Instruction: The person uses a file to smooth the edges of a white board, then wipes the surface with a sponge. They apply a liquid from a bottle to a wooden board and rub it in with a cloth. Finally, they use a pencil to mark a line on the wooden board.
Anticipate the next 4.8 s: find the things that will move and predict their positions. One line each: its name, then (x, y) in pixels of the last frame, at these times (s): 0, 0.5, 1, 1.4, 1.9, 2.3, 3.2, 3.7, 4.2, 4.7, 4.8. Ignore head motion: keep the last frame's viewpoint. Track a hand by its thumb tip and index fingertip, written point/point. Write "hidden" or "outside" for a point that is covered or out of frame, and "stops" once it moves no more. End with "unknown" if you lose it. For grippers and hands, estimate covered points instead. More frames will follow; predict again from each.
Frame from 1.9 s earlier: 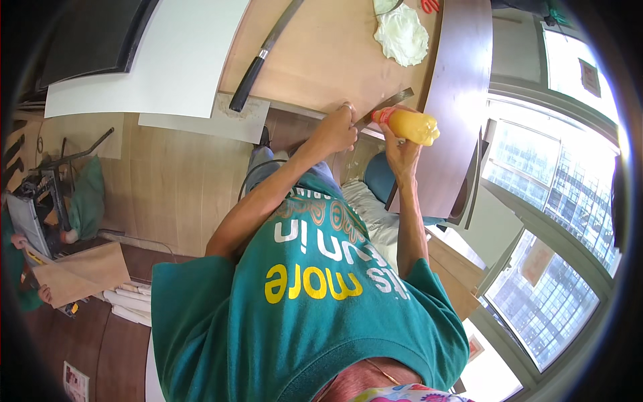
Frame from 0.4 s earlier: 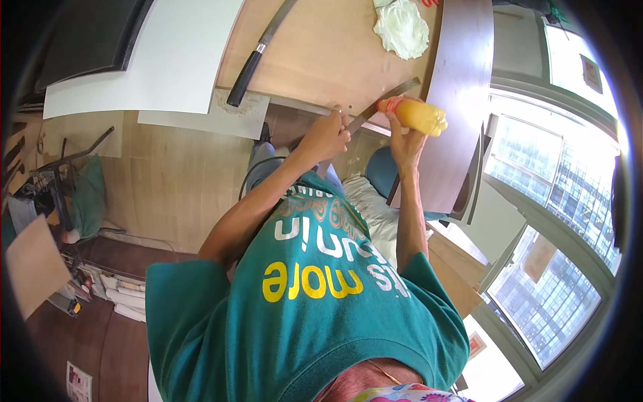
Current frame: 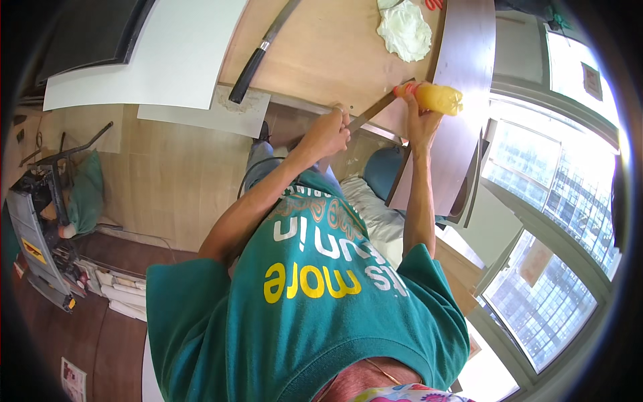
plastic bottle of yellow glue with red cap: (430, 97) (402, 121) (397, 124) (433, 107) (429, 109) (420, 102) (389, 89) (406, 86) (399, 80) (372, 47) (372, 47)
long brown edge-banding strip: (372, 110) (387, 100) (380, 98) (373, 107) (375, 90) (365, 75) (329, 52) (340, 41) (341, 40) (345, 40) (338, 41)
left hand: (348, 131)/(345, 126) (350, 125)/(348, 121) (351, 125)/(348, 117) (339, 131)/(338, 119) (353, 135)/(346, 113) (339, 134)/(332, 109) (310, 122)/(304, 88) (330, 105)/(319, 74) (331, 103)/(321, 76) (320, 97)/(307, 72) (320, 97)/(309, 74)
right hand: (408, 92)/(415, 89) (376, 120)/(383, 112) (377, 125)/(383, 114) (425, 98)/(429, 92) (436, 108)/(424, 91) (436, 105)/(418, 85) (411, 93)/(393, 70) (413, 88)/(396, 70) (404, 88)/(387, 70) (366, 109)/(329, 103) (356, 99)/(349, 90)

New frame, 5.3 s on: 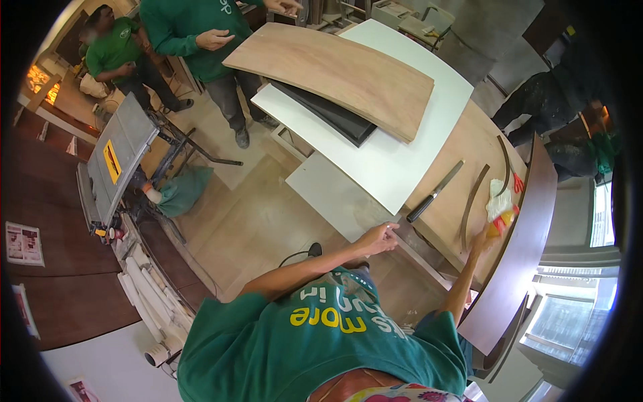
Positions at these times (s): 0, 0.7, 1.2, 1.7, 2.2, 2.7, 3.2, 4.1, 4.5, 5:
plastic bottle of yellow glue with red cap: (501, 222) (494, 248) (494, 236) stops
yellow pencil: hidden hidden hidden hidden hidden hidden (328, 20) (335, 58) (343, 59) (356, 59)
pinkish plywood board: (337, 72) (337, 72) (337, 72) (337, 72) (268, 42) (265, 41) (257, 43) (264, 52) (278, 58) (295, 67)
left hand: (396, 242)/(397, 226) (370, 205)/(373, 194) (281, 126)/(285, 123) (238, 108)/(235, 109) (231, 102)/(229, 103) (227, 99)/(225, 100) stops
right hand: (487, 223)/(499, 231) (475, 240)/(487, 243) (474, 224)/(484, 229) (389, 123)/(399, 116) (374, 96)/(381, 87) (181, 72)/(181, 60) (321, 18)/(326, 22) (327, 57)/(328, 64) (333, 57)/(334, 63) (348, 59)/(348, 65)

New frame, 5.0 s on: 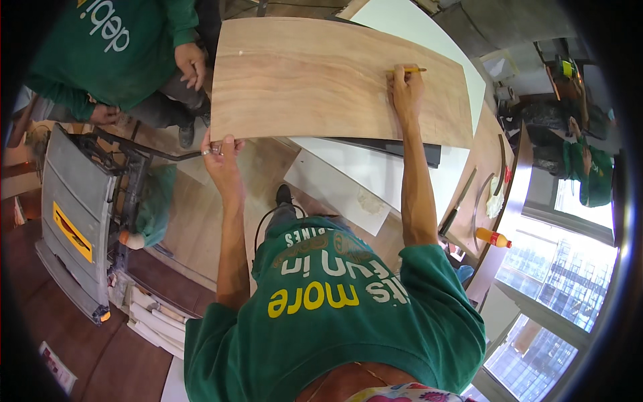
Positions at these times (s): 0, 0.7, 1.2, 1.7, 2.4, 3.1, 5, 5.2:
yellow pencil: (408, 69) (413, 83) (478, 118) (474, 126) hidden hidden (399, 86) (389, 73)
pinkish plywood board: (340, 80) (342, 84) (353, 68) (360, 40) stops
plywood board with small white chip: hidden hidden (282, 117) (329, 108) (347, 106) (305, 97) (350, 91) (353, 94)
left hand: (228, 136)/(214, 126) (220, 138)/(212, 128) (199, 123)/(196, 112) (215, 108)/(205, 93) (274, 71)/(305, 72) (194, 76)/(195, 68) (213, 79)/(198, 72) (221, 58)/(206, 54)
right hand: (397, 66)/(394, 72) (405, 77)/(399, 84) (475, 118)/(472, 117) (466, 124)/(464, 125) (484, 210)/(480, 205) (479, 283)/(481, 279) (398, 82)/(391, 84) (383, 69)/(377, 76)

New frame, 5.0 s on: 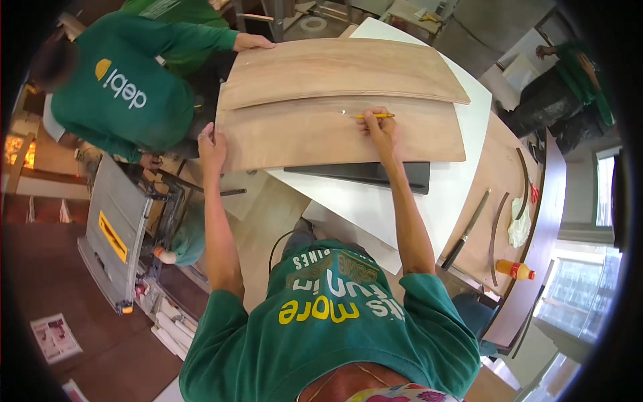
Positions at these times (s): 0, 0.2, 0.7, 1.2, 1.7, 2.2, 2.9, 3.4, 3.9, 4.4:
yellow pencil: (374, 116) (366, 105) (362, 114) (370, 112) (382, 116) (381, 115) (471, 136) (474, 127) (485, 91) hidden
plywood board with small white chip: (342, 129) (340, 131) (321, 133) (315, 119) (320, 120) (323, 123) (330, 123) (343, 122) (376, 63) (381, 51)
left hand: (220, 129)/(211, 123) (223, 112)/(216, 109) (229, 120)/(224, 111) (229, 120)/(224, 111) (229, 120)/(223, 112) (225, 120)/(220, 111) (227, 127)/(225, 123) (225, 119)/(221, 112) (255, 43)/(256, 40) (291, 31)/(290, 28)
right hand: (371, 112)/(367, 115) (358, 102)/(357, 110) (353, 109)/(355, 117) (362, 107)/(363, 115) (373, 108)/(374, 116) (373, 109)/(374, 115) (468, 134)/(472, 134) (468, 125)/(470, 135) (481, 90)/(481, 96) (484, 89)/(487, 94)

